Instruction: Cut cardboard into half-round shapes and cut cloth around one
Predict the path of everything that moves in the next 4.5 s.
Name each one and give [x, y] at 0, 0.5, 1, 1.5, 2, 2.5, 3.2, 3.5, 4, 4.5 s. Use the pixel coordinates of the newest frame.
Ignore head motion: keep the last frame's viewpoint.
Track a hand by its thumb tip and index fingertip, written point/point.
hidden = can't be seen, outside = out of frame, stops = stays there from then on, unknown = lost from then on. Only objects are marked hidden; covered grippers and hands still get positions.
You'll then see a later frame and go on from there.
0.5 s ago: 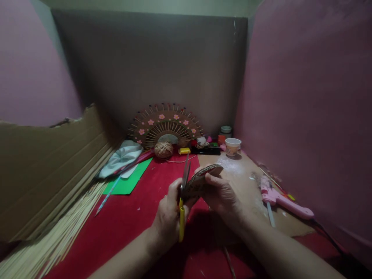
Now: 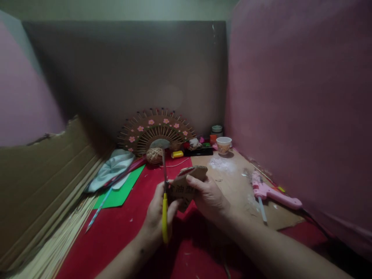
scissors with yellow and red handles: [166, 192] [166, 193] [167, 195] [174, 196] [177, 201] [180, 195] [186, 194] [183, 194] [178, 195] [179, 192]
stack of printed half-round cardboard pieces: [187, 185] [185, 190] [186, 191] [189, 191] [198, 185] [206, 171] [203, 170] [202, 169] [199, 169] [197, 171]
left hand: [180, 198]/[174, 185] [181, 199]/[180, 200] [185, 200]/[183, 198] [187, 205]/[179, 189] [196, 218]/[180, 193] [176, 207]/[176, 185] [175, 206]/[180, 192] [174, 207]/[178, 197] [170, 206]/[173, 200] [174, 203]/[177, 192]
right hand: [188, 177]/[185, 174] [197, 164]/[187, 171] [188, 174]/[190, 178] [189, 183]/[189, 179] [202, 176]/[204, 170] [210, 160]/[211, 151] [205, 160]/[207, 155] [204, 160]/[206, 155] [200, 159]/[202, 154] [199, 161]/[199, 156]

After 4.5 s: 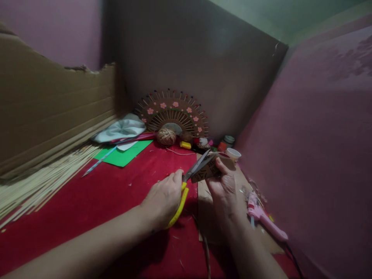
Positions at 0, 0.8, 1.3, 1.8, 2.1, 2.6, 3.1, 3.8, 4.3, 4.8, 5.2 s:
scissors with yellow and red handles: [186, 179] [185, 180] [183, 179] [185, 177] [184, 179] [183, 179] [185, 178] [186, 179] [186, 179] [185, 181] [177, 174]
left hand: [179, 187]/[183, 178] [173, 192]/[178, 187] [173, 186]/[174, 185] [180, 186]/[182, 175] [175, 188]/[180, 178] [174, 188]/[176, 185] [179, 186]/[183, 172] [181, 187]/[181, 168] [180, 186]/[180, 168] [173, 189]/[177, 182] [169, 185]/[170, 183]
right hand: [217, 160]/[219, 155] [215, 161]/[217, 158] [214, 162]/[216, 158] [215, 162]/[217, 159] [214, 163]/[217, 159] [213, 164]/[215, 159] [218, 164]/[222, 159] stops

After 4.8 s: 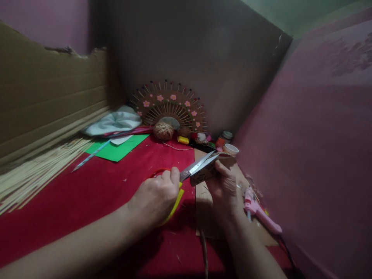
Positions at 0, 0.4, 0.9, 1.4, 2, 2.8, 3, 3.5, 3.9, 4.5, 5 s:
scissors with yellow and red handles: [183, 177] [174, 170] [177, 168] [182, 175] [182, 178] [177, 167] [181, 174] [182, 176] [183, 177] [188, 180] [189, 179]
stack of printed half-round cardboard pieces: [211, 169] [210, 165] [210, 167] [212, 167] [213, 168] [213, 165] [214, 164] [215, 164] [216, 163] [219, 163] [220, 162]
left hand: [170, 185]/[174, 177] [166, 181]/[167, 178] [174, 178]/[178, 168] [176, 183]/[179, 172] [173, 185]/[175, 181] [174, 176]/[175, 170] [177, 181]/[178, 174] [178, 183]/[179, 175] [177, 185]/[179, 174] [178, 188]/[182, 172] [177, 186]/[181, 175]
right hand: [216, 162]/[221, 153] [216, 162]/[222, 154] [219, 161]/[223, 154] [222, 160]/[227, 155] [222, 161]/[228, 155] [224, 158]/[226, 152] [225, 157]/[228, 151] [226, 156]/[229, 152] stops

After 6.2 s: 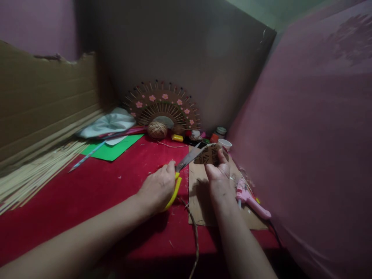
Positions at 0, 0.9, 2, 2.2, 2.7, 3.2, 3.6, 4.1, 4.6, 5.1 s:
scissors with yellow and red handles: [178, 169] [183, 171] [163, 156] [163, 157] [166, 163] [167, 164] [170, 166] [170, 166] [168, 167] [166, 168]
stack of printed half-round cardboard pieces: [209, 155] [209, 155] [192, 161] [194, 161] [201, 160] [207, 157] [207, 156] [206, 157] stops
left hand: [174, 177]/[174, 167] [172, 180]/[175, 176] [180, 169]/[173, 154] [179, 169]/[174, 154] [173, 170]/[174, 156] [161, 171]/[172, 152] [162, 173]/[173, 155] [160, 171]/[172, 156] [157, 172]/[168, 160] [156, 170]/[160, 172]
right hand: [218, 149]/[219, 147] [219, 148]/[218, 144] [195, 156]/[198, 151] [193, 159]/[197, 153] [193, 163]/[196, 156] [200, 161]/[205, 153] [201, 161]/[206, 154] [199, 162]/[203, 155] [197, 163]/[203, 155] [196, 163]/[199, 157]

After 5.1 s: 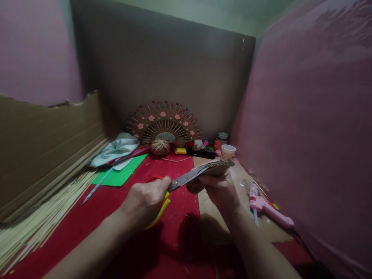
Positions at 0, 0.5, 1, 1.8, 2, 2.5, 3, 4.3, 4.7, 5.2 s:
scissors with yellow and red handles: [172, 187] [172, 185] [169, 186] [167, 185] [167, 184] [170, 181] [167, 176] [167, 179] [169, 180] [158, 158]
stack of printed half-round cardboard pieces: [208, 173] [204, 174] [204, 176] [202, 179] [201, 179] [199, 180] [197, 177] [196, 188] [195, 190] [195, 185]
left hand: [163, 190]/[166, 192] [162, 191]/[169, 177] [159, 192]/[163, 186] [155, 190]/[159, 189] [156, 189]/[157, 191] [155, 185]/[160, 182] [153, 179]/[158, 179] [150, 180]/[154, 184] [152, 182]/[153, 187] [157, 170]/[156, 172]
right hand: [199, 179]/[201, 173] [197, 180]/[199, 172] [196, 182]/[199, 174] [193, 184]/[196, 176] [194, 184]/[196, 175] [190, 185]/[193, 175] [189, 183]/[191, 174] [188, 191]/[185, 188] [187, 195]/[185, 196] [187, 193]/[186, 188]

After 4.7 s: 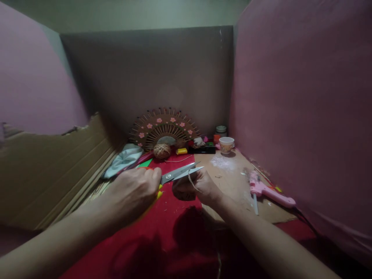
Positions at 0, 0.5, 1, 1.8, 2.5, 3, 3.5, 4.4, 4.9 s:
scissors with yellow and red handles: [164, 179] [153, 162] [164, 166] [170, 176] [169, 180] [168, 179] [161, 176] [165, 180] [161, 177]
stack of printed half-round cardboard pieces: [185, 184] [185, 180] [189, 177] [190, 177] [188, 187] [186, 187] [188, 183] [189, 185] [186, 182]
left hand: [149, 183]/[152, 187] [153, 172]/[153, 174] [179, 171]/[177, 165] [185, 186]/[183, 176] [186, 187]/[184, 188] [185, 187]/[185, 185] [173, 175]/[178, 175] [179, 190]/[182, 176] [176, 181]/[176, 173]
right hand: [177, 189]/[177, 190] [179, 188]/[177, 184] [184, 182]/[183, 177] [187, 173]/[189, 168] [185, 176]/[185, 175] [186, 175]/[186, 173] [186, 177]/[184, 170] stops

